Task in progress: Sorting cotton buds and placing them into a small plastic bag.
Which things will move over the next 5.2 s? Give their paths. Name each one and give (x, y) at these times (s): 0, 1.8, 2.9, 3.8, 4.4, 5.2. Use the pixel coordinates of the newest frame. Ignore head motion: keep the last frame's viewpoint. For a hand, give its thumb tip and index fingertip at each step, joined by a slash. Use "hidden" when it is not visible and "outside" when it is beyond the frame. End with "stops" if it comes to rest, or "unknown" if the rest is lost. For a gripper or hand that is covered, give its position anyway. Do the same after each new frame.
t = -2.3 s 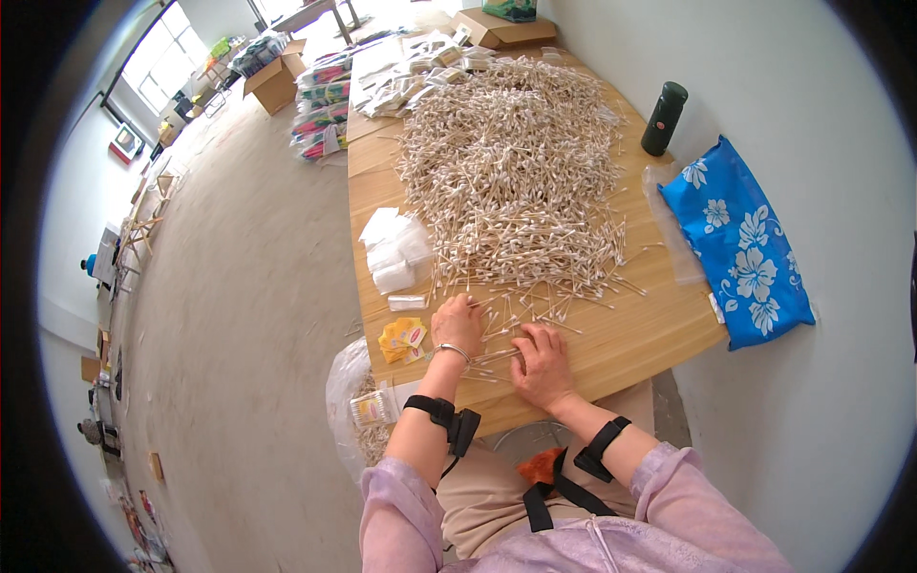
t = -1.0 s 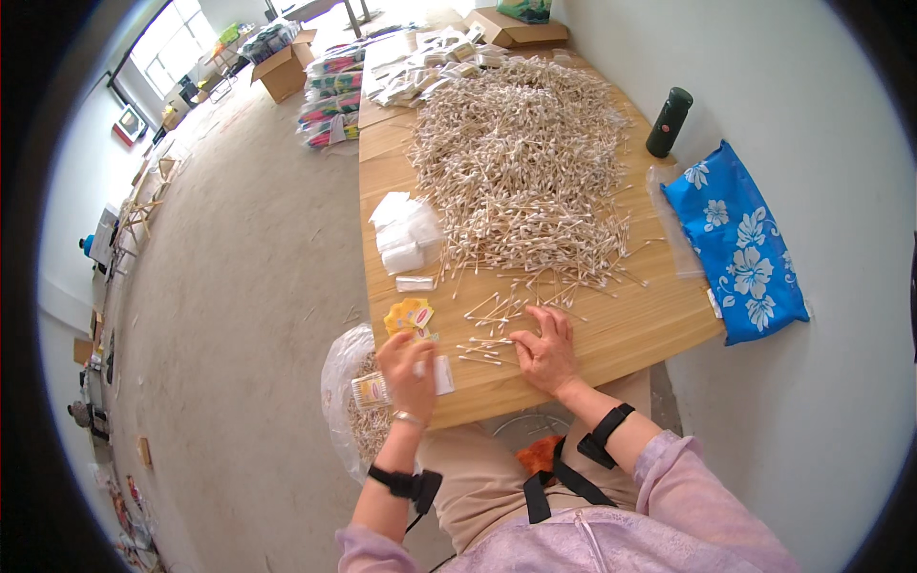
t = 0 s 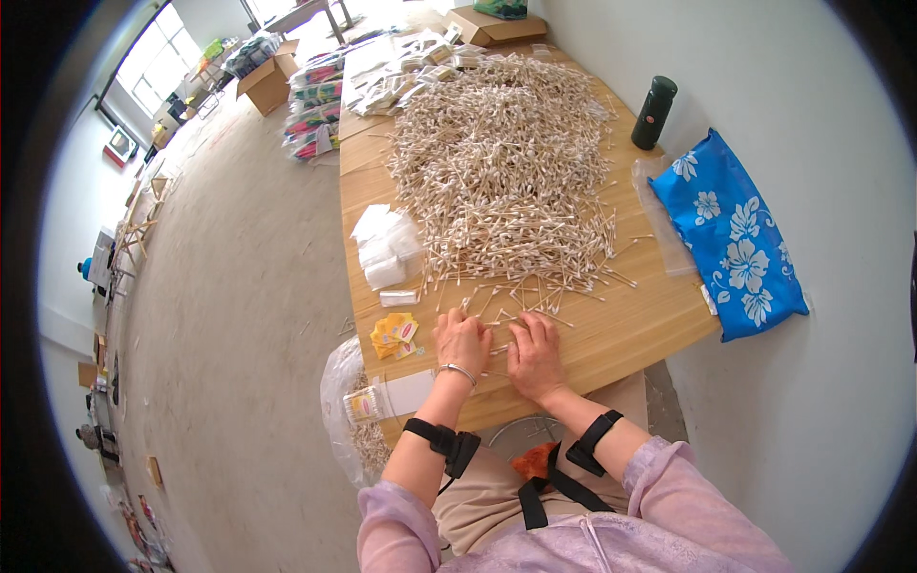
small bunch of cotton buds: (497, 344) (473, 365) (484, 357) stops
left hand: (486, 333)/(480, 331) (456, 382)/(450, 361) (468, 347)/(467, 343) (476, 356)/(475, 352) (484, 385)/(482, 380) (471, 375)/(466, 371)
right hand: (514, 345)/(515, 325) (509, 355)/(505, 336) (502, 355)/(504, 349) (485, 369)/(491, 371) (495, 389)/(499, 400) (509, 358)/(507, 349)

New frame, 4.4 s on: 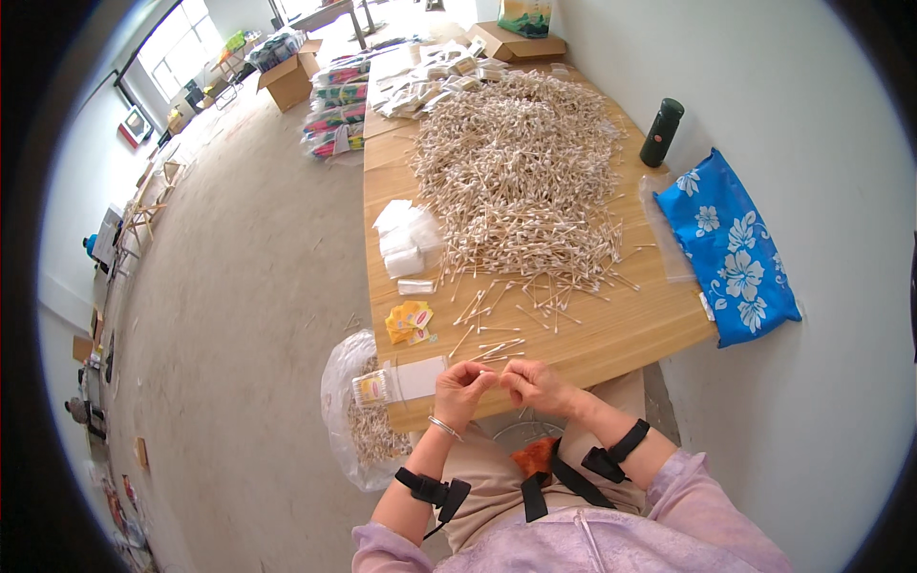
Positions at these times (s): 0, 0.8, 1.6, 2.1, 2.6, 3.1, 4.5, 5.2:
small bunch of cotton buds: (499, 351) (492, 354) (510, 345) (508, 343) (518, 343) (504, 353) (503, 354) (476, 357)
left hand: (493, 374)/(490, 370) (478, 366)/(474, 362) (482, 370)/(485, 365) (481, 364)/(480, 362) (505, 357)/(503, 353) (487, 375)/(486, 374) (502, 368)/(484, 332) (471, 364)/(461, 337)
right hand: (503, 378)/(505, 389) (517, 352)/(515, 342) (542, 342)/(542, 335) (542, 343)/(541, 338) (543, 346)/(541, 340) (533, 340)/(528, 334) (530, 336)/(526, 315) (491, 365)/(488, 328)

